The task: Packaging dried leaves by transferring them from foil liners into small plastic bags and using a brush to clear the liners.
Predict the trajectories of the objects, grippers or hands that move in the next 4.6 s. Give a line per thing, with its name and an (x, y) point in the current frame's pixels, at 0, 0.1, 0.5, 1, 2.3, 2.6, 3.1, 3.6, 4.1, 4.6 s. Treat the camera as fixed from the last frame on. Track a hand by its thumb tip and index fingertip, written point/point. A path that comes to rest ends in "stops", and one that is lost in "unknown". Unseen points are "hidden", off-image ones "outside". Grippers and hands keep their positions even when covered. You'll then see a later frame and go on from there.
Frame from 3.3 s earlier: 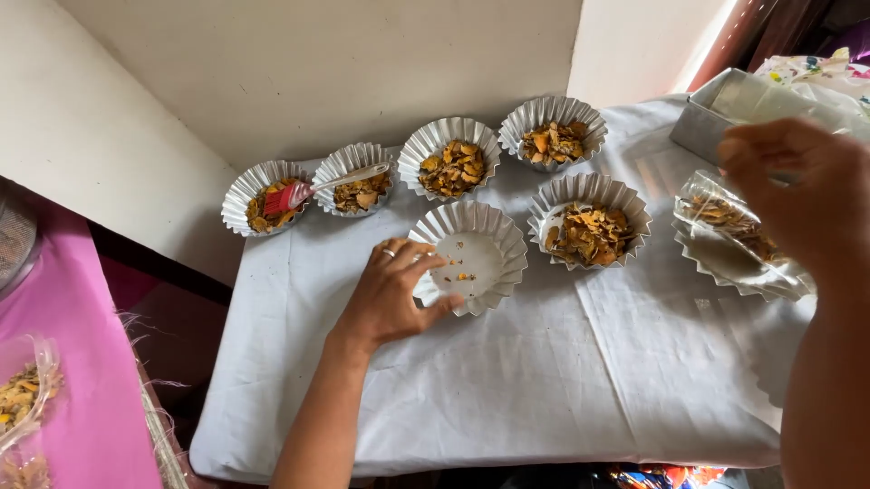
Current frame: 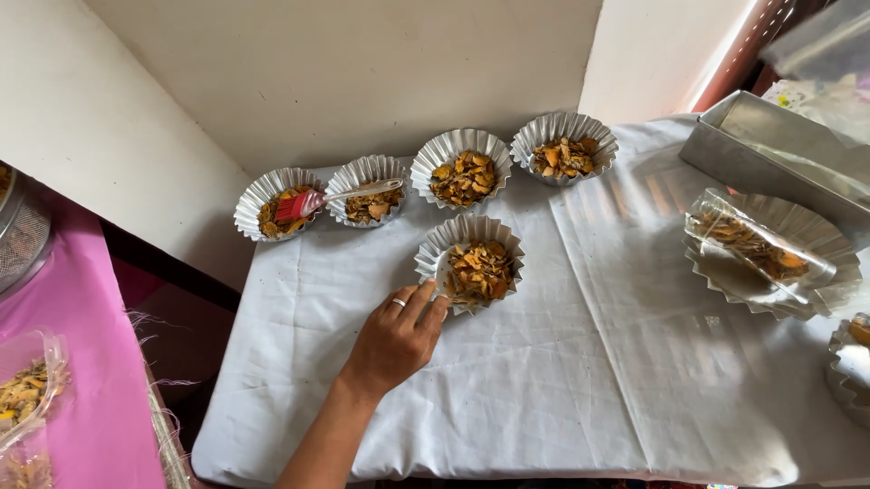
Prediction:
fluted foil liner with dried leaves: (469, 264) (484, 278) stops
small clear plastic bag: hidden (821, 42) (516, 241) (559, 263) (551, 252) (553, 250) (543, 254) (538, 260) (515, 260) (515, 255)
dried orange-brown leaves: (478, 272) (472, 271) (472, 271) (472, 271) (496, 279) (482, 260) (474, 256) (501, 263) (484, 263) (496, 252)
left hand: (442, 311)/(442, 300) (449, 307)/(447, 291) (531, 277)/(531, 243) (571, 316)/(528, 221) (494, 291)/(487, 273) (482, 265)/(486, 249) (475, 261)/(482, 236) (486, 267)/(500, 248) (499, 259)/(493, 242) (478, 252)/(490, 217)

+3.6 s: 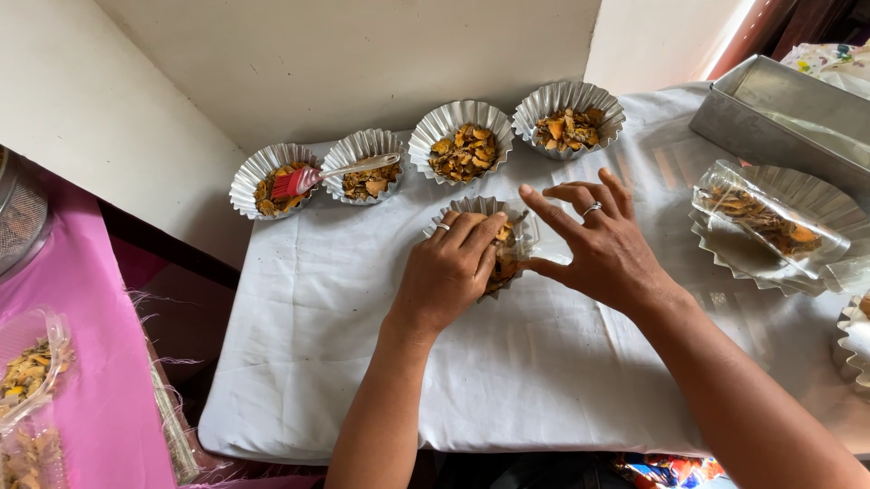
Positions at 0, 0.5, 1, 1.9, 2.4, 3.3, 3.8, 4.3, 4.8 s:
small clear plastic bag: (541, 235) (518, 236) (518, 230) (525, 230) (542, 215) (533, 226) (525, 232) (521, 236) (519, 241)
dried orange-brown leaves: (503, 238) (485, 238) (498, 226) (492, 247) (500, 252) (469, 222) (485, 224) (487, 232) (483, 233)
left hand: (488, 242)/(503, 223) (501, 234)/(496, 217) (480, 227)/(492, 191) (499, 234)/(505, 201) (515, 269)/(499, 229) (473, 223)/(476, 215) (499, 227)/(491, 197) (501, 214)/(493, 212) (496, 210)/(486, 201)
right hand: (527, 262)/(522, 190) (511, 274)/(516, 193) (509, 269)/(529, 184) (511, 267)/(537, 180) (522, 252)/(558, 168) (526, 262)/(546, 184) (517, 266)/(529, 194) (512, 274)/(524, 198) (504, 283)/(520, 203)

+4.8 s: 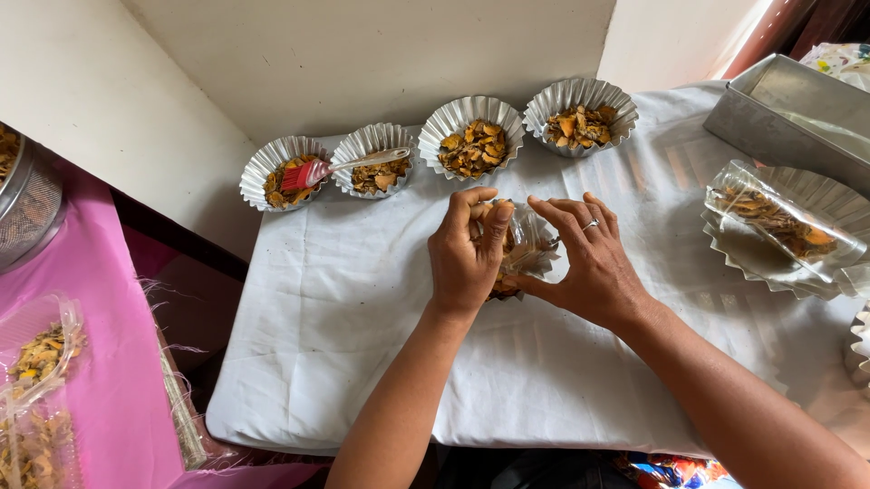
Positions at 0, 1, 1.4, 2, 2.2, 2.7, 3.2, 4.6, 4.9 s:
small clear plastic bag: (529, 238) (535, 230) (542, 227) (538, 236) (530, 223) (581, 184) (568, 187) (523, 197) (535, 192)
dried orange-brown leaves: (495, 228) (510, 224) (513, 271) stops
left hand: (507, 206)/(496, 197) (512, 220)/(508, 203) (515, 229)/(512, 215) (552, 265)/(537, 237) (533, 245)/(529, 223) (513, 226)/(496, 185) (522, 234)/(512, 200) (491, 216)/(503, 199) (500, 222)/(502, 203)
right hand: (512, 280)/(531, 200) (518, 268)/(549, 186) (523, 264)/(554, 185) (531, 269)/(549, 192) (520, 265)/(562, 172) (552, 223)/(612, 154) (555, 230)/(596, 169) (584, 203)/(581, 213) (593, 200)/(589, 206)

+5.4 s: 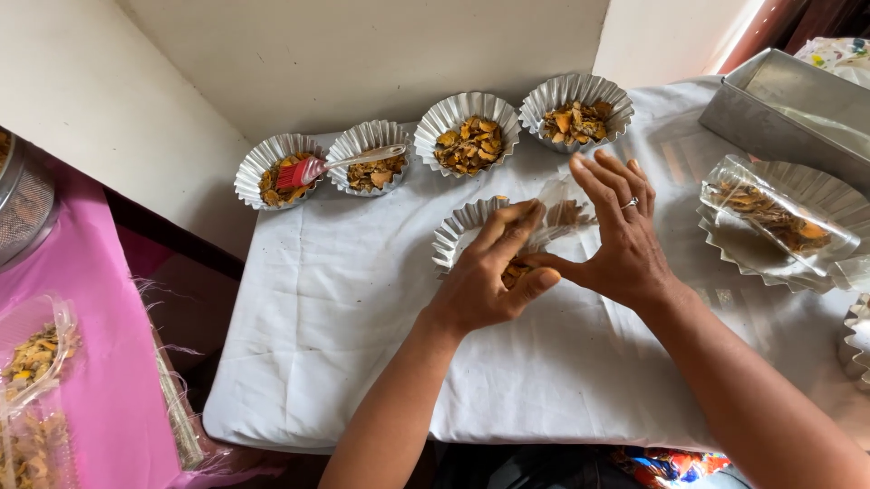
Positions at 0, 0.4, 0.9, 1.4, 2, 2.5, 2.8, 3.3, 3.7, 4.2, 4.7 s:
small clear plastic bag: (557, 220) (574, 197) (588, 185) (571, 197) (565, 208) (561, 213) (553, 218) (555, 217) (569, 198) (568, 204) (550, 219)
dried orange-brown leaves: (515, 270) (515, 270) (515, 270) (509, 259) (508, 258) (479, 229) (467, 198) (509, 266) (521, 257) (511, 245) (502, 219)
left hand: (556, 276)/(543, 208) (534, 275)/(527, 183) (503, 242)/(504, 217) (512, 287)/(494, 249) (509, 269)/(491, 241) (487, 237)/(482, 215) (485, 204)/(464, 186) (501, 210)/(501, 183) (531, 271)/(513, 232) (518, 250)/(508, 240) (519, 226)/(500, 237)
right hand: (531, 259)/(576, 161) (550, 236)/(597, 164) (572, 219)/(613, 144) (556, 233)/(583, 162) (561, 239)/(568, 174) (558, 241)/(564, 176) (549, 247)/(555, 178) (543, 248)/(566, 172) (551, 235)/(589, 154) (554, 236)/(577, 163) (550, 246)/(548, 184)

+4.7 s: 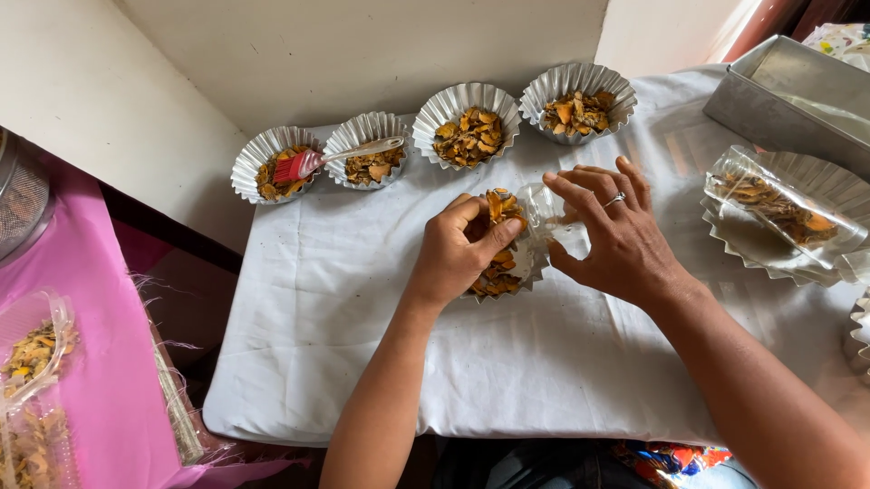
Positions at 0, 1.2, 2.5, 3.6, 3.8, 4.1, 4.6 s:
small clear plastic bag: (549, 213) (545, 219) (575, 184) (567, 198) (566, 200) (563, 200) (560, 209)
dried orange-brown leaves: (500, 213) (504, 193) (498, 258) (498, 258) (497, 259) (491, 258) (471, 229)
left hand: (518, 220)/(499, 232) (503, 208)/(501, 205) (516, 223)/(508, 187) (483, 265)/(484, 239) (484, 266)/(484, 240) (477, 259)/(479, 250) (485, 226)/(486, 214)
right hand: (550, 240)/(547, 178) (539, 245)/(547, 177) (555, 222)/(609, 136) (559, 232)/(584, 149) (558, 232)/(582, 150) (555, 233)/(579, 152) (554, 232)/(561, 164)

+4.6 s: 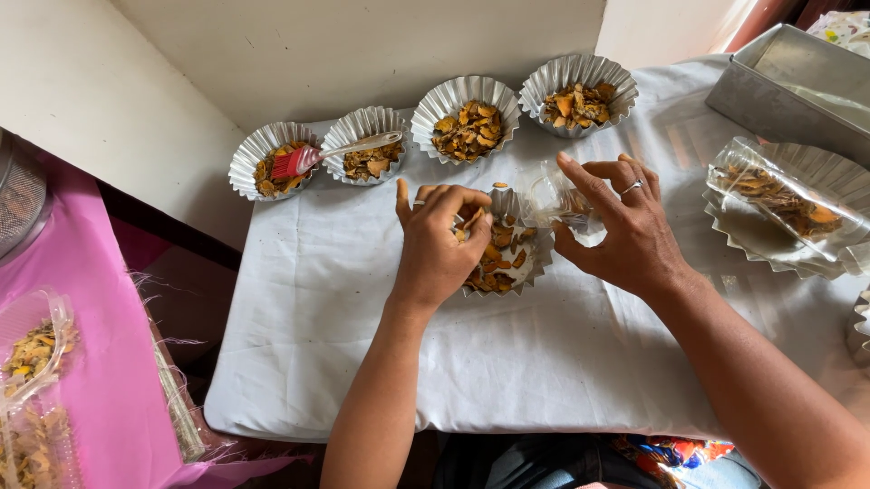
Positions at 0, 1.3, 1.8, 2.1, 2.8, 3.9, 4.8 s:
small clear plastic bag: (561, 201) (558, 202) (557, 202) (554, 206) (553, 207) (546, 209) (551, 217)
dried orange-brown leaves: (472, 223) (507, 257) (491, 263) (494, 261) (488, 228) (501, 202) (545, 217)
left hand: (486, 219)/(487, 207) (521, 267)/(511, 233) (497, 262)/(494, 240) (484, 283)/(490, 255) (496, 233)/(486, 225) (503, 215)/(492, 170) (526, 234)/(522, 185)
right hand: (555, 225)/(563, 156) (549, 229)/(566, 154) (546, 233)/(562, 156) (546, 235)/(559, 159) (545, 233)/(558, 160) (544, 235)/(541, 171) (537, 253)/(551, 162)

